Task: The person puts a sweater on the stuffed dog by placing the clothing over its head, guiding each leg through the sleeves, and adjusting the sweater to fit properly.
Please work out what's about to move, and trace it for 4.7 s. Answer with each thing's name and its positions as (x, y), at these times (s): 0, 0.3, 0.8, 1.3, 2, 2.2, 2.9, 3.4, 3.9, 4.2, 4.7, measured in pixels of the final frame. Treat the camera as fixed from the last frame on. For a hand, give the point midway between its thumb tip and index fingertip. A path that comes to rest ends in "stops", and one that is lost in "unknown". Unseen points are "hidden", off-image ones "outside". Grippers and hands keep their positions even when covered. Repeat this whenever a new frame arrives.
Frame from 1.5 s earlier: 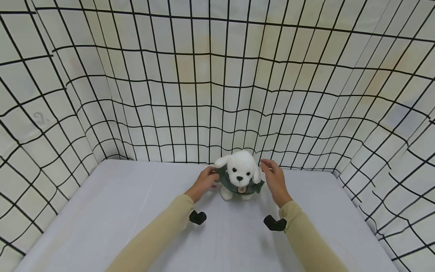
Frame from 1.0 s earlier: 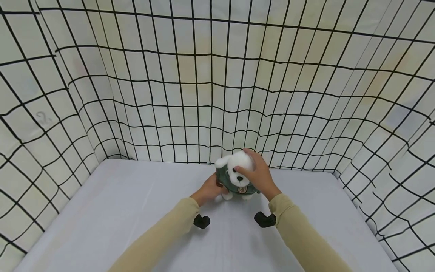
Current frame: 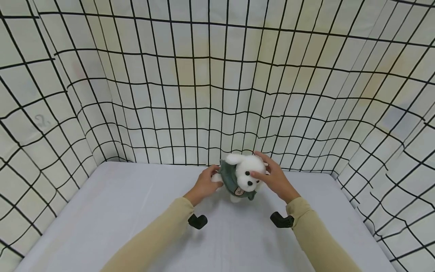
white stuffed dog: (241, 176) (238, 178) (235, 195) (235, 194) (233, 196) (233, 196) (232, 198) (231, 199) stops
small green sweater: (231, 182) (229, 180) (229, 193) (230, 192) (229, 194) (229, 195) (226, 197) stops
right hand: (244, 162) (245, 171) (243, 197) (241, 176) (232, 175) (231, 179) (224, 185) (222, 183) stops

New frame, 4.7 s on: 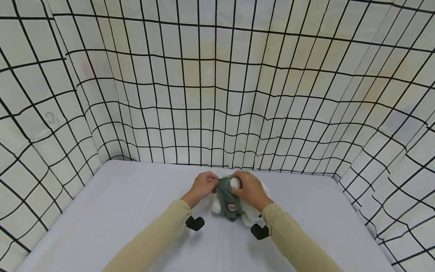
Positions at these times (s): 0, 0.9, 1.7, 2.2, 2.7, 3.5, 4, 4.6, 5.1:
small green sweater: (228, 199) (229, 200) (229, 199) (229, 199) (230, 199) (244, 194) (243, 197) stops
left hand: (211, 180) (211, 184) (211, 187) (207, 196) (211, 197) (218, 176) (216, 182) (216, 182) (213, 183)
right hand: (223, 182) (228, 177) (238, 188) (242, 203) (243, 207) (257, 181) (254, 185) (245, 192) (238, 199)

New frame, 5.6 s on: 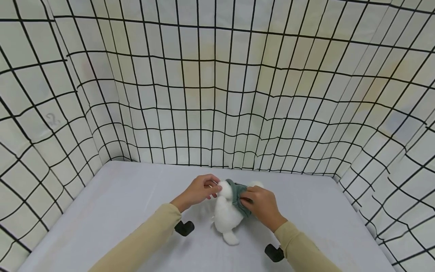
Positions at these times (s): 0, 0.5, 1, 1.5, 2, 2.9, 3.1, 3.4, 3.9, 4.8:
white stuffed dog: (235, 207) (235, 209) (237, 209) (237, 209) (239, 209) (242, 207) (242, 207) (242, 208) (246, 194) (248, 197)
left hand: (213, 185) (217, 189) (222, 184) (223, 186) (213, 198) (211, 199) (210, 200) (210, 198) (211, 178) (220, 184)
right hand: (232, 199) (227, 191) (226, 188) (226, 188) (231, 187) (250, 186) (252, 192) (253, 198) (255, 183) (252, 182)

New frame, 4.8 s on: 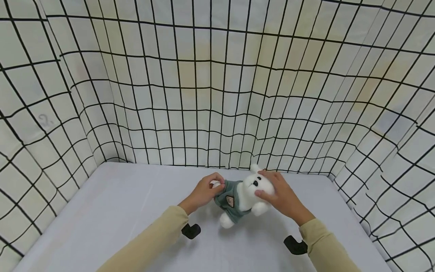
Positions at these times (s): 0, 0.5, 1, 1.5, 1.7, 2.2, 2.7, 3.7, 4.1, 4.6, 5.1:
white stuffed dog: (245, 197) (246, 196) (241, 195) (244, 192) (244, 194) (247, 201) (247, 200) (249, 186) stops
small green sweater: (231, 200) (233, 199) (229, 196) (233, 192) (231, 194) (235, 204) (235, 203) (238, 185) stops
left hand: (217, 184) (215, 184) (215, 185) (215, 187) (211, 186) (220, 184) (219, 184) (222, 193) (214, 187) (219, 197) (221, 193)
right hand: (248, 182) (250, 187) (246, 187) (250, 185) (251, 186) (250, 194) (249, 193) (254, 178) (258, 178) (254, 178) (253, 179)

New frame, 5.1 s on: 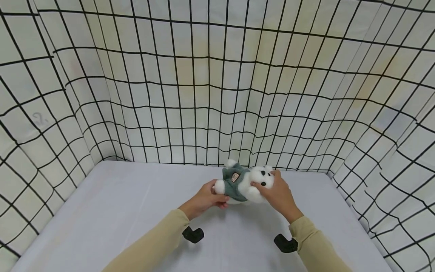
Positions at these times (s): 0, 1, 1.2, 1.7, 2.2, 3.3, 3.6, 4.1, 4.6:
white stuffed dog: (245, 183) (250, 188) (253, 191) (248, 190) (235, 181) (221, 177) (222, 177) stops
small green sweater: (235, 182) (238, 188) (240, 192) (235, 190) (229, 189) (221, 185) (220, 181) (223, 177) (223, 178)
left hand: (220, 191) (214, 195) (213, 188) (214, 178) (212, 183) (201, 196) (206, 195) (204, 184) (208, 184)
right hand: (252, 177) (255, 180) (256, 184) (252, 182) (236, 163) (226, 184) (225, 189) (216, 196) (220, 184)

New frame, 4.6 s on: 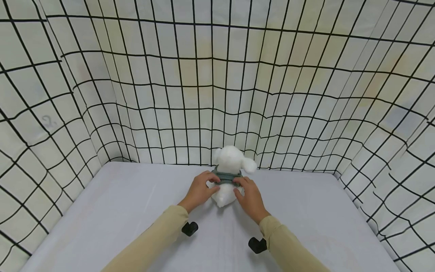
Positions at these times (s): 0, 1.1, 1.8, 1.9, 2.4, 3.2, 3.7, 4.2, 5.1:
white stuffed dog: (228, 175) (227, 179) (228, 175) (228, 173) (227, 174) (231, 172) (242, 168) (249, 168) (243, 180)
small green sweater: (227, 178) (225, 186) (226, 184) (226, 183) (226, 183) (229, 181) (238, 179) (244, 177) (238, 187)
left hand: (212, 184) (205, 198) (205, 200) (205, 198) (206, 185) (214, 183) (222, 184) (217, 183) (219, 176)
right hand: (224, 185) (223, 200) (222, 202) (223, 200) (224, 187) (223, 180) (235, 177) (244, 174) (239, 188)

